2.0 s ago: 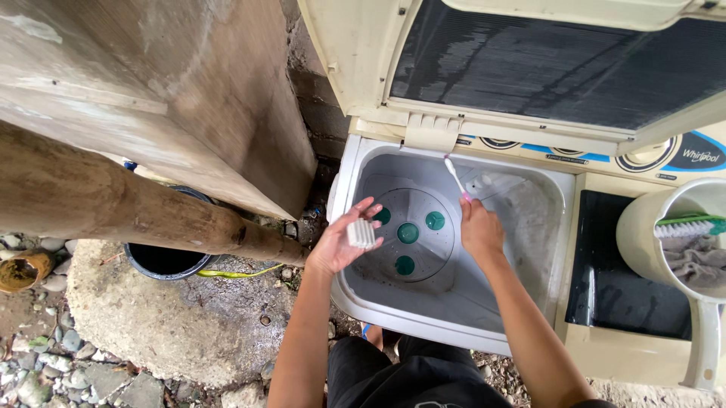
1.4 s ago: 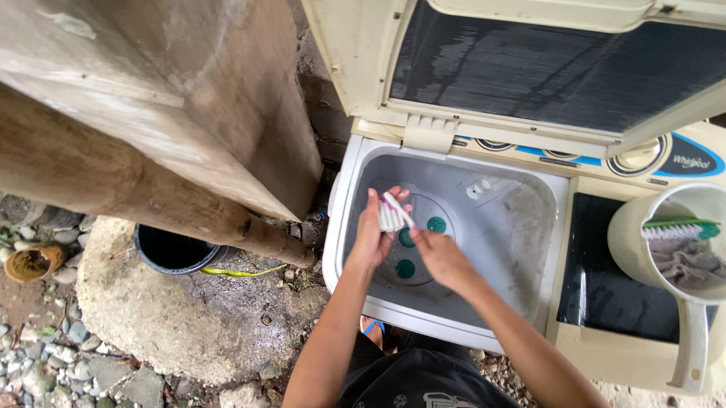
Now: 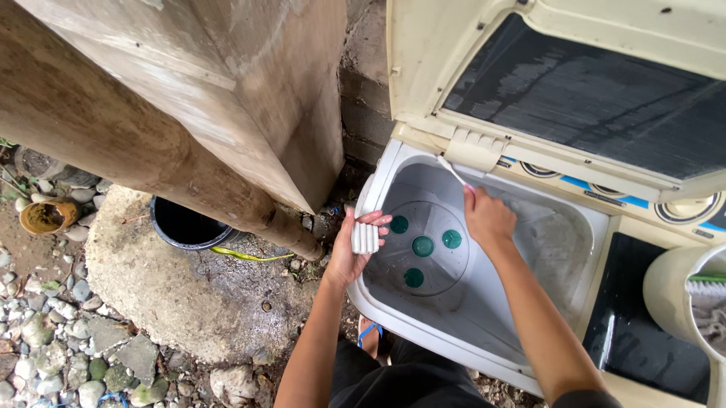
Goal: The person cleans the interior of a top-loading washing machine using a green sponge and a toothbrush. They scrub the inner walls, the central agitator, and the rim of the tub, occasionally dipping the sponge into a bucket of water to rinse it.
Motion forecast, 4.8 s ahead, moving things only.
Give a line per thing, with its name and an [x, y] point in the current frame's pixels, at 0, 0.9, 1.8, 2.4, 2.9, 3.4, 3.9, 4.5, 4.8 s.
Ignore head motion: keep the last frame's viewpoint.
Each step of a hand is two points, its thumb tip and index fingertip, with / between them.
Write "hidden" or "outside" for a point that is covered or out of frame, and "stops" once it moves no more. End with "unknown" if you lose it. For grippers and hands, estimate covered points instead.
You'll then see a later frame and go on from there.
pink and white toothbrush: [463, 182] [411, 190] [424, 173] [412, 213] [405, 160] [383, 263] [396, 244] [396, 200] [409, 171]
white ridged soap bar: [365, 238] [366, 243] [338, 277] [328, 291] [325, 296] [313, 296] stops
left hand: [346, 209]/[381, 211] [345, 214]/[379, 214] [313, 252]/[348, 248] [302, 270]/[337, 262] [299, 277]/[334, 267] [286, 276]/[321, 266] stops
right hand: [465, 189]/[473, 196] [412, 193]/[415, 213] [427, 183]/[433, 191] [404, 215]/[420, 224] [400, 168]/[421, 170] [387, 260]/[402, 262] [395, 251]/[407, 258] [398, 204]/[403, 219] [408, 180]/[407, 204]

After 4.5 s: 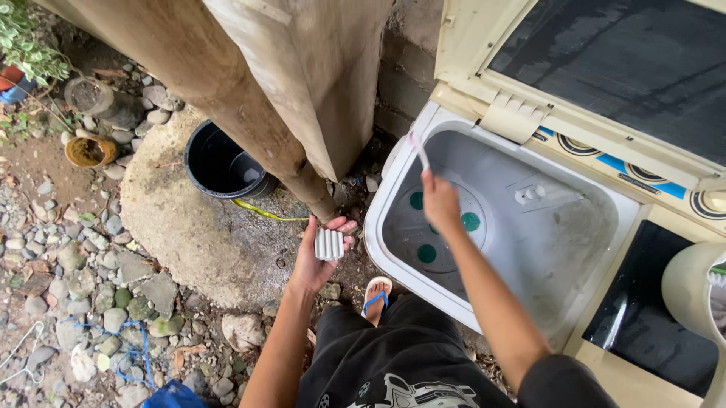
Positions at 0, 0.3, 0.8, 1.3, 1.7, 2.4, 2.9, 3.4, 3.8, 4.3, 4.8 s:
pink and white toothbrush: [424, 163] [442, 136] [445, 150] [475, 143] [456, 125] [489, 145] [420, 206] [411, 258] [407, 268] [432, 288] [434, 290]
white ridged soap bar: [329, 244] [329, 242] [333, 238] [352, 235] [353, 237] [347, 238] [347, 241] [349, 245] [349, 243] [350, 237] [363, 236]
left hand: [309, 216]/[344, 218] [308, 215]/[344, 217] [314, 208]/[350, 211] [335, 205]/[370, 212] [336, 209]/[369, 214] [328, 208]/[362, 212] [330, 216]/[357, 217] [335, 218]/[365, 222] [336, 214]/[366, 220] [336, 209]/[366, 215] [354, 207]/[384, 214]
right hand: [427, 167]/[428, 185] [440, 144]/[434, 170] [449, 151]/[450, 162] [479, 148]/[487, 158] [458, 131]/[465, 142] [491, 154]/[493, 162] [423, 216]/[424, 230] [423, 263]/[432, 271] [414, 271]/[423, 278] [445, 292]/[447, 299] [446, 296]/[448, 307]

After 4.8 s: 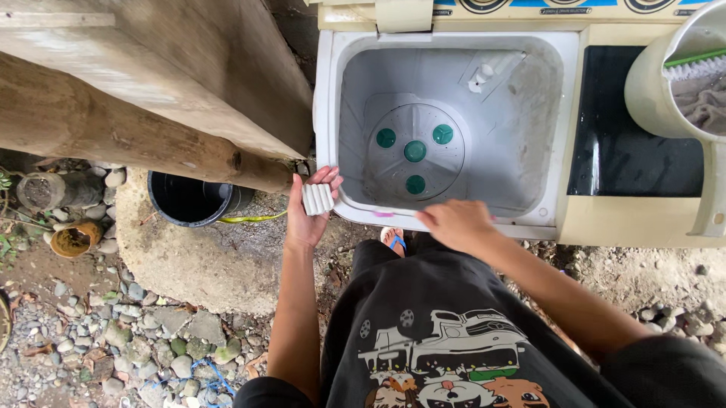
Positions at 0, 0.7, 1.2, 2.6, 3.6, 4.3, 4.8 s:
pink and white toothbrush: [408, 214] [448, 226] [513, 238] [556, 215] [592, 146] [582, 121] [583, 75]
white ridged soap bar: [318, 198] [327, 196] [329, 195] [388, 187] [429, 186] [430, 181] [430, 178]
left hand: [293, 175]/[328, 168] [305, 169]/[338, 166] [308, 167]/[342, 167] [371, 154]/[408, 166] [413, 156]/[447, 168] [410, 152]/[447, 159] [409, 147]/[446, 156]
right hand: [419, 214]/[429, 223] [458, 230]/[467, 235] [523, 243]/[531, 262] [551, 226]/[537, 245] [620, 168]/[587, 131] [604, 122]/[572, 107] [595, 86]/[568, 86]

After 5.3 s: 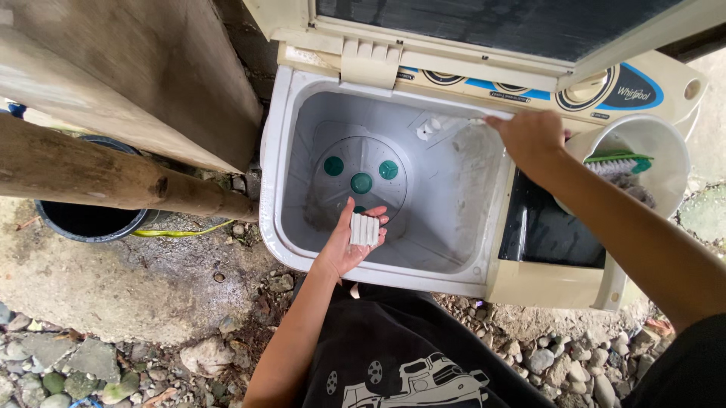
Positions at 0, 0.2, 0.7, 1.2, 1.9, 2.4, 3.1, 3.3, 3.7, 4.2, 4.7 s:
pink and white toothbrush: [495, 122] [494, 123] [501, 131] [505, 133] [382, 114] [389, 110] [399, 113] [386, 109] [452, 172] [607, 151] [631, 147]
white ridged soap bar: [364, 230] [365, 229] [365, 228] [362, 228] [315, 224] [305, 222] [304, 219] [299, 219] [353, 200] [504, 176] [541, 169]
green scrub brush: [617, 164] [617, 164] [617, 164] [617, 164] [617, 164] [617, 164] [617, 164] [617, 164] [617, 164] [617, 164] [593, 164]
left hand: [349, 197]/[384, 210] [350, 196]/[385, 209] [349, 196]/[384, 208] [346, 197]/[381, 208] [297, 193]/[334, 201] [285, 192]/[324, 200] [283, 190]/[321, 196] [279, 189]/[317, 194] [336, 165]/[374, 180] [510, 151]/[518, 164] [553, 154]/[546, 157]
right hand: [513, 137]/[494, 125] [515, 132]/[491, 123] [526, 155]/[498, 124] [503, 171]/[505, 124] [410, 139]/[387, 112] [394, 113]/[399, 129] [400, 120]/[409, 127] [391, 116]/[401, 125] [452, 187]/[453, 189] [642, 179]/[635, 145] [586, 172]/[579, 155]

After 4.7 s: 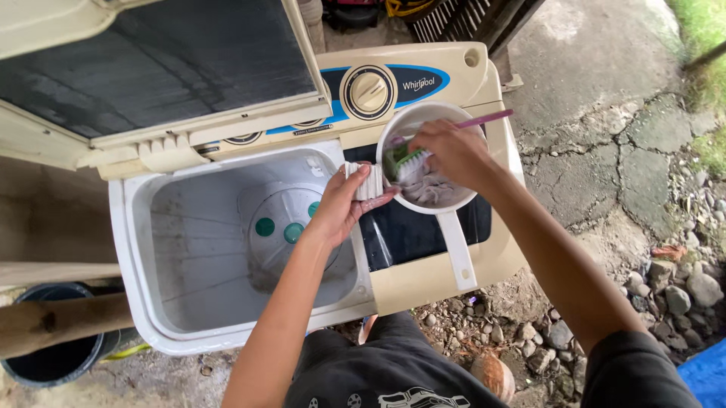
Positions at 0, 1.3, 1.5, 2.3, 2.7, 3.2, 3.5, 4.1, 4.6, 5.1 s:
pink and white toothbrush: [467, 122] [482, 160] [484, 166] stops
green scrub brush: [406, 161] [457, 156] [448, 142] [266, 224] [238, 256] [284, 235] [294, 240] [342, 253] [348, 221] [320, 224]
white plastic water dipper: [432, 159] [432, 159] [432, 159] [432, 159] [432, 159] [432, 159] [449, 161] [414, 166] [350, 184] [360, 179]
left hand: [363, 166]/[371, 167] [419, 190]/[423, 183] [391, 203]/[398, 189] [155, 275]/[138, 252] [263, 265]/[251, 231] [287, 223]/[290, 209] [310, 227]/[316, 217] [375, 251]/[385, 217] [381, 204]/[355, 166] [357, 205]/[367, 166]
right hand: [427, 163]/[411, 151] [474, 152]/[465, 137] [418, 172]/[429, 155] [296, 222]/[291, 204] [267, 271]/[257, 236] [509, 167]/[550, 160] [505, 173]/[466, 189] [458, 193]/[451, 196] [406, 199]/[407, 183] [408, 210]/[402, 206]

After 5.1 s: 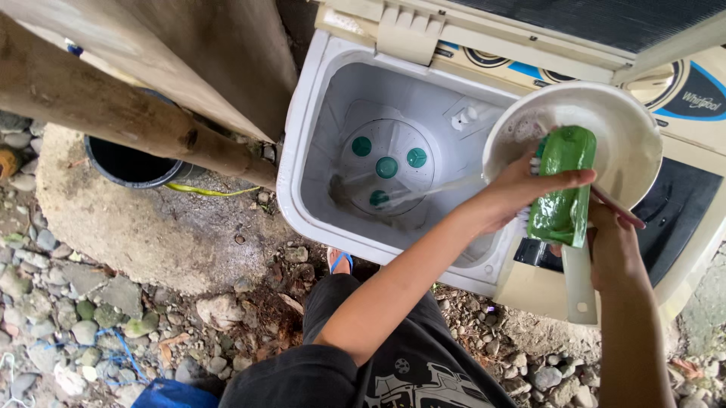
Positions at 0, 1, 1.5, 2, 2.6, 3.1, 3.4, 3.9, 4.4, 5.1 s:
green scrub brush: [561, 186] [435, 174] [318, 169] [318, 130] [318, 135] [320, 133] [333, 108] [339, 107] [326, 119] [336, 112]
white plastic water dipper: [573, 154] [666, 155] hidden hidden hidden hidden hidden hidden hidden hidden
left hand: [592, 182]/[567, 142] [435, 166]/[428, 155] [305, 132]/[283, 101] [307, 135]/[283, 104] [310, 129]/[287, 100] [313, 131]/[290, 102] [315, 130]/[291, 103] [315, 124]/[312, 86] [309, 116]/[320, 86] [311, 122]/[318, 91]
right hand: [582, 205]/[567, 198] [496, 219]/[514, 184] [315, 186]/[333, 157] [309, 144]/[323, 125] [311, 150]/[323, 134] [311, 149]/[322, 130] [324, 117]/[335, 109] [330, 107]/[342, 101] [318, 127]/[332, 107] [332, 105]/[339, 94]

